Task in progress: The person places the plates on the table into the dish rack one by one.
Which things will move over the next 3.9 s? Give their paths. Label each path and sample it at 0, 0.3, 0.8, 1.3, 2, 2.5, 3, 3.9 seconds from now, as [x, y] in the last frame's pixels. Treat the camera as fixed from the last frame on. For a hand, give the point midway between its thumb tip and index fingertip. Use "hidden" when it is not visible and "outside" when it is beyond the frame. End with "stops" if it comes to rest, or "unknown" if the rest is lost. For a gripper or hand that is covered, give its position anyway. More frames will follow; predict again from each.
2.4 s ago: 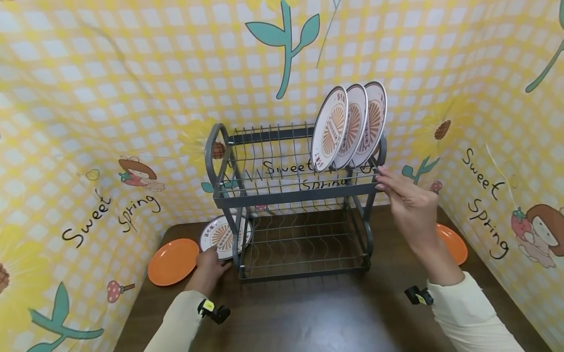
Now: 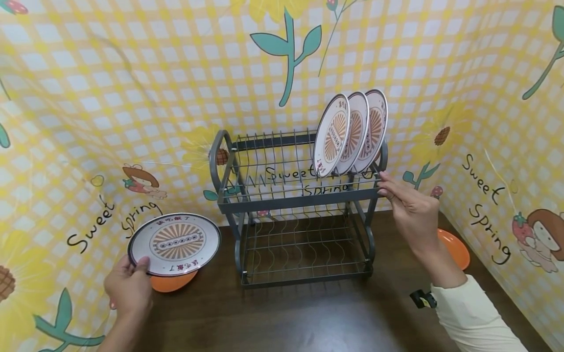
white plate with orange sunburst pattern: [175, 244] [180, 241] [205, 237] [234, 224] [272, 214] [283, 212] [293, 209] [325, 145]
left hand: [141, 251] [143, 243] [166, 238] [194, 227] [229, 216] [239, 213] [248, 212] [246, 191]

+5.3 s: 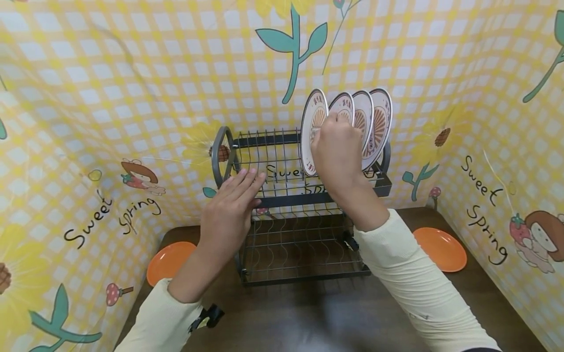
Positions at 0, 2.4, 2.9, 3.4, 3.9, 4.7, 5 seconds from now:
orange plastic plate: [440, 249] hidden [429, 247] [426, 239] [416, 237] [383, 239] [360, 245]

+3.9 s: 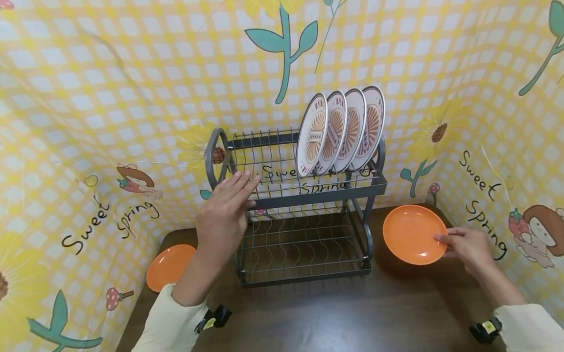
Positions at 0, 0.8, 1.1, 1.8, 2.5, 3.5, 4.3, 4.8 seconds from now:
orange plastic plate: [415, 235] [380, 238] [357, 244] [321, 169] [304, 86] [287, 133] [287, 148] [291, 145]
right hand: [425, 234] [394, 237] [374, 241] [345, 187] [321, 115] [286, 118] [285, 140] [287, 146]

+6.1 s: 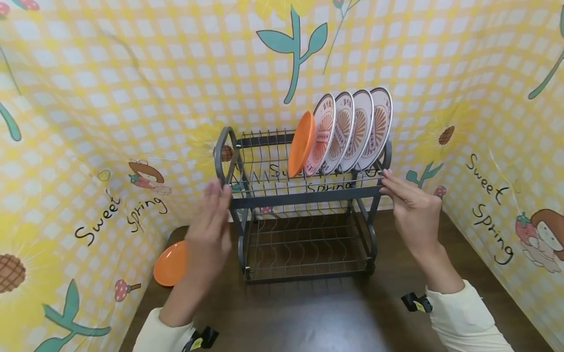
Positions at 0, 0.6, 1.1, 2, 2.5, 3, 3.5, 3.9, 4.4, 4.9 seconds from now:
orange plastic plate: [172, 263] [179, 262] [179, 263] [177, 265] [168, 258] [186, 246] [203, 239] [222, 232] [245, 229] [274, 226]
left hand: [218, 201] [149, 273] [156, 276] [147, 273] [135, 260] [156, 244] [172, 238] [189, 233] [211, 229] [237, 226]
right hand: [369, 181] [371, 180] [371, 181] [372, 181] [372, 181] [372, 181] [372, 182] [371, 183] [371, 183] [315, 213]

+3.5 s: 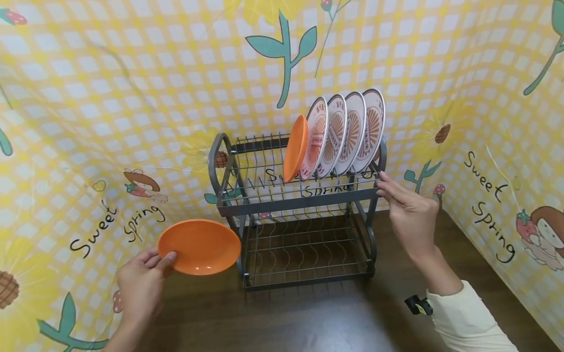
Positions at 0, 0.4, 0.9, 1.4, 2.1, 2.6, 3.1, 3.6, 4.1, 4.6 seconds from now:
orange plastic plate: [199, 246] [217, 239] [240, 236] [268, 231] [276, 209] [283, 125] [278, 104] [270, 121] [266, 173] [268, 176]
left hand: [167, 246] [184, 241] [206, 237] [232, 232] [218, 196] [242, 183] [248, 188] stops
right hand: [367, 184] [366, 184] [366, 185] [310, 217] [305, 211] [318, 136] [306, 106] [287, 112] [268, 129] [264, 129]

